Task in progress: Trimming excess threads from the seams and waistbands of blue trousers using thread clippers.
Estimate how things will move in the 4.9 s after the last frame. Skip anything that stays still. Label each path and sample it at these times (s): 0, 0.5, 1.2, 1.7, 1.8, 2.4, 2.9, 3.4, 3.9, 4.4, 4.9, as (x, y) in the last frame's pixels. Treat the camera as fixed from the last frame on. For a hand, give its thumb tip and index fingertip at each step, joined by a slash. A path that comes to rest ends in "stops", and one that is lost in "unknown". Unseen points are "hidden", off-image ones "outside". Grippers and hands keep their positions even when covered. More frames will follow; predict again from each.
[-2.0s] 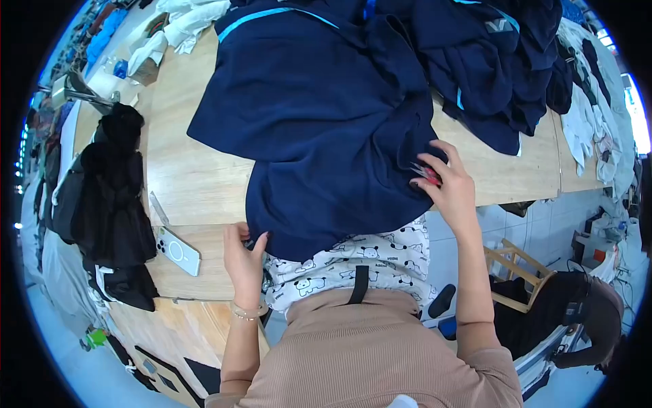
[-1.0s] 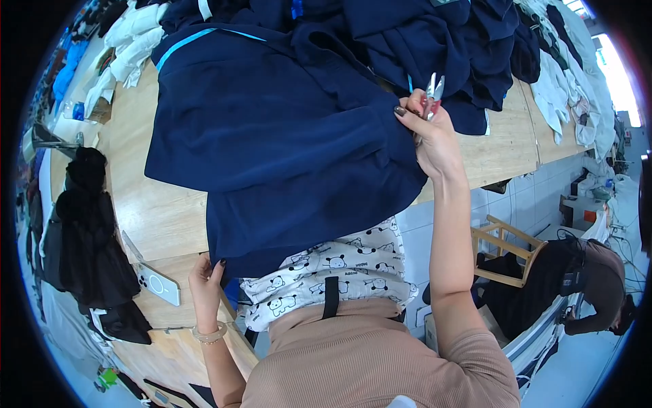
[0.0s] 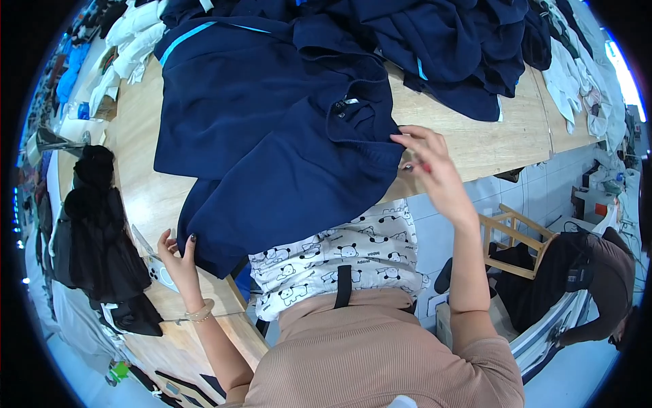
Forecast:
navy trousers with light blue stripes: (285, 148) (285, 150) (271, 150) (266, 151) (265, 153) (262, 146) (260, 142) (263, 142) (271, 147) (273, 151) (259, 144)
red-handled thread clippers: (424, 165) (457, 120) (489, 86) (492, 80) (487, 80) (429, 70) (445, 114) (415, 132) (439, 106) (479, 117) (366, 106)
left hand: (189, 238)/(170, 230) (141, 252)/(150, 240) (111, 219)/(113, 203) (117, 208)/(111, 185) (118, 209)/(113, 187) (359, 156)/(353, 133) (364, 143)/(365, 130) (366, 141)/(367, 125) (364, 149)/(364, 137) (301, 170)/(287, 143) (299, 151)/(298, 146)
right hand: (407, 168)/(396, 140) (428, 116)/(424, 118) (452, 78)/(444, 89) (462, 82)/(460, 79) (457, 82)/(455, 81) (393, 73)/(393, 86) (402, 101)/(411, 77) (382, 127)/(385, 112) (406, 113)/(410, 122) (466, 126)/(457, 120) (362, 110)/(347, 115)

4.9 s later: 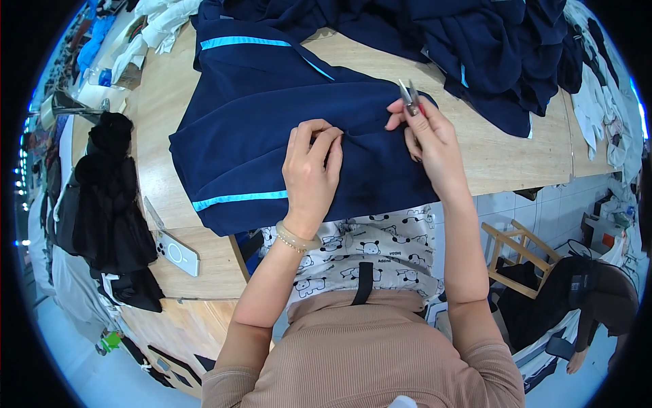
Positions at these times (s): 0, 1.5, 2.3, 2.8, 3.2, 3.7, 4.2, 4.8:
navy trousers with light blue stripes: (295, 128) (289, 131) (289, 141) (297, 142) (306, 138) (297, 138) (289, 136) (283, 144)
red-handled thread clippers: (412, 104) (378, 129) (441, 157) (455, 141) (448, 118) (473, 109) (477, 105) (284, 114)
left hand: (336, 139)/(336, 134) (334, 137)/(337, 133) (278, 210)/(224, 164) (215, 201)/(215, 201) (200, 167)/(204, 172) (204, 186)/(206, 175) (198, 188)/(203, 177) (236, 166)/(241, 143)
right hand: (408, 107)/(391, 110) (379, 134)/(391, 124) (441, 161)/(437, 147) (451, 148)/(453, 133) (441, 130)/(441, 118) (467, 117)/(466, 104) (471, 112)/(472, 102) (255, 139)/(264, 129)

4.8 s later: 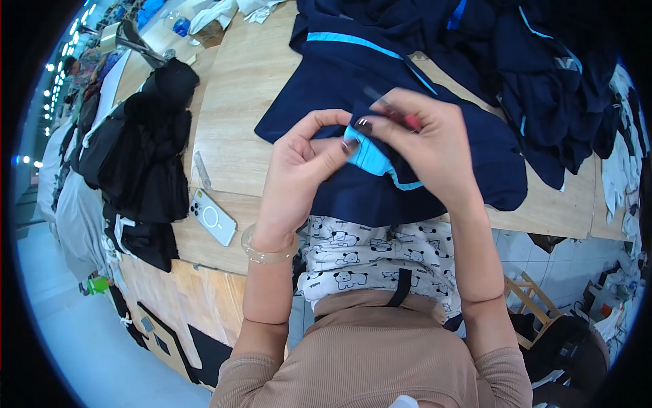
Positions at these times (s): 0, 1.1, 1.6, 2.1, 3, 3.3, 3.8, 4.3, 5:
navy trousers with light blue stripes: (392, 138) (412, 131) (407, 132) (396, 136) (402, 125) (403, 125) (402, 122) (400, 123) (423, 141)
red-handled thread clippers: (399, 113) (563, 177) (538, 171) (505, 160) (439, 164) (436, 165) (444, 173) (436, 167) (510, 215)
left hand: (348, 142)/(352, 124) (324, 146)/(334, 140) (353, 158)/(354, 147) (358, 165)/(356, 150) (389, 178)/(378, 123) (391, 181)/(380, 124) (392, 176)/(375, 120) (393, 177)/(378, 123) (334, 175)/(333, 146)
right hand: (369, 125)/(376, 120) (541, 169)/(547, 177) (528, 177)/(524, 171) (490, 168)/(497, 143) (435, 176)/(447, 156) (434, 174)/(445, 155) (438, 182)/(453, 160) (432, 174)/(446, 156) (496, 207)/(509, 197)

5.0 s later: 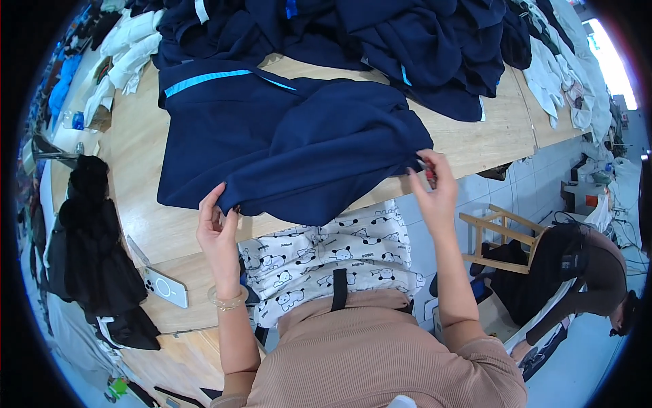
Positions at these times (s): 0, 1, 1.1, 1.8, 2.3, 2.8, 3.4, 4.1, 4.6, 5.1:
navy trousers with light blue stripes: (301, 143) (290, 143) (289, 144) (301, 148) (288, 136) (297, 129) (292, 127) (314, 138) (317, 144) (313, 145)
red-handled thread clippers: (429, 172) (419, 147) (445, 122) (464, 118) (454, 118) (504, 80) (169, 74) (416, 98) (395, 115) (421, 111)
left hand: (236, 211)/(223, 185) (216, 194)/(216, 177) (208, 194)/(212, 179) (160, 196)/(167, 185) (146, 208)/(160, 180) (175, 188)/(174, 179) (177, 167)/(165, 166) (237, 220)/(233, 211) (269, 217)/(253, 198) (194, 205)/(206, 191)
right hand: (411, 171)/(420, 155) (408, 145)/(408, 134) (422, 124)/(422, 116) (440, 118)/(431, 110) (440, 113)/(436, 83) (488, 80)/(490, 61) (176, 85)/(171, 76) (380, 109)/(400, 115) (387, 127)/(393, 107) (404, 123)/(397, 117)

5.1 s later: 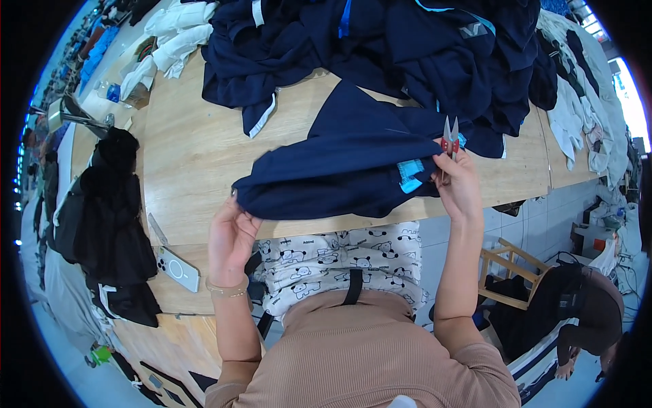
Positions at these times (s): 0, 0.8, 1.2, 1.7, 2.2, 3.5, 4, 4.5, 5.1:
navy trousers with light blue stripes: (351, 158) (354, 165) (351, 165) (345, 147) (358, 145) (370, 151) (370, 153) (365, 151) (368, 146)
red-handled thread clippers: (449, 142) (466, 130) (466, 131) (463, 134) (442, 127) (368, 70) (395, 98) (398, 124) (423, 149)
left hand: (230, 194)/(243, 183) (213, 183)/(229, 201) (209, 189)/(228, 199) (190, 179)/(213, 149) (253, 155)/(267, 129) (335, 109)/(348, 115) (334, 122)/(339, 123) (340, 138)/(337, 126) (348, 148)/(340, 137)
right hand: (433, 151)/(428, 144) (450, 125)/(455, 137) (454, 127)/(453, 138) (476, 127)/(464, 109) (452, 130)/(439, 114) (364, 78)/(367, 74) (376, 119)/(376, 112) (375, 126)/(378, 118) (409, 162)/(420, 139)

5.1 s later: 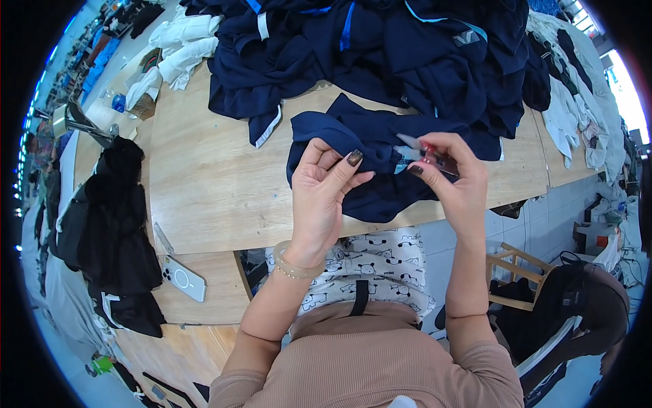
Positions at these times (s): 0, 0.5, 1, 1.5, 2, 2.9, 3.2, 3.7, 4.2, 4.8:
navy trousers with light blue stripes: (372, 153) (374, 152) (367, 154) (359, 160) (366, 163) (359, 164) stops
red-handled thread clippers: (425, 154) (406, 160) (416, 185) (364, 127) (446, 174) (373, 169) (343, 167) (327, 172) (356, 189) (348, 196)
left hand: (353, 155)/(346, 145) (355, 155)/(350, 147) (343, 207)/(343, 191) (290, 117)/(280, 109) (292, 208)/(295, 198) (296, 183)/(302, 179) (291, 183)/(294, 182) (297, 185)/(296, 183) (302, 211)/(300, 190) (302, 212)/(301, 208)
right hand: (411, 167)/(421, 145) (395, 172)/(405, 151) (395, 189)/(399, 160) (361, 131)/(364, 119) (435, 176)/(432, 170) (360, 183)/(373, 167) (343, 176)/(351, 161) (327, 179)/(337, 165) (360, 193)/(356, 182) (348, 204)/(357, 191)

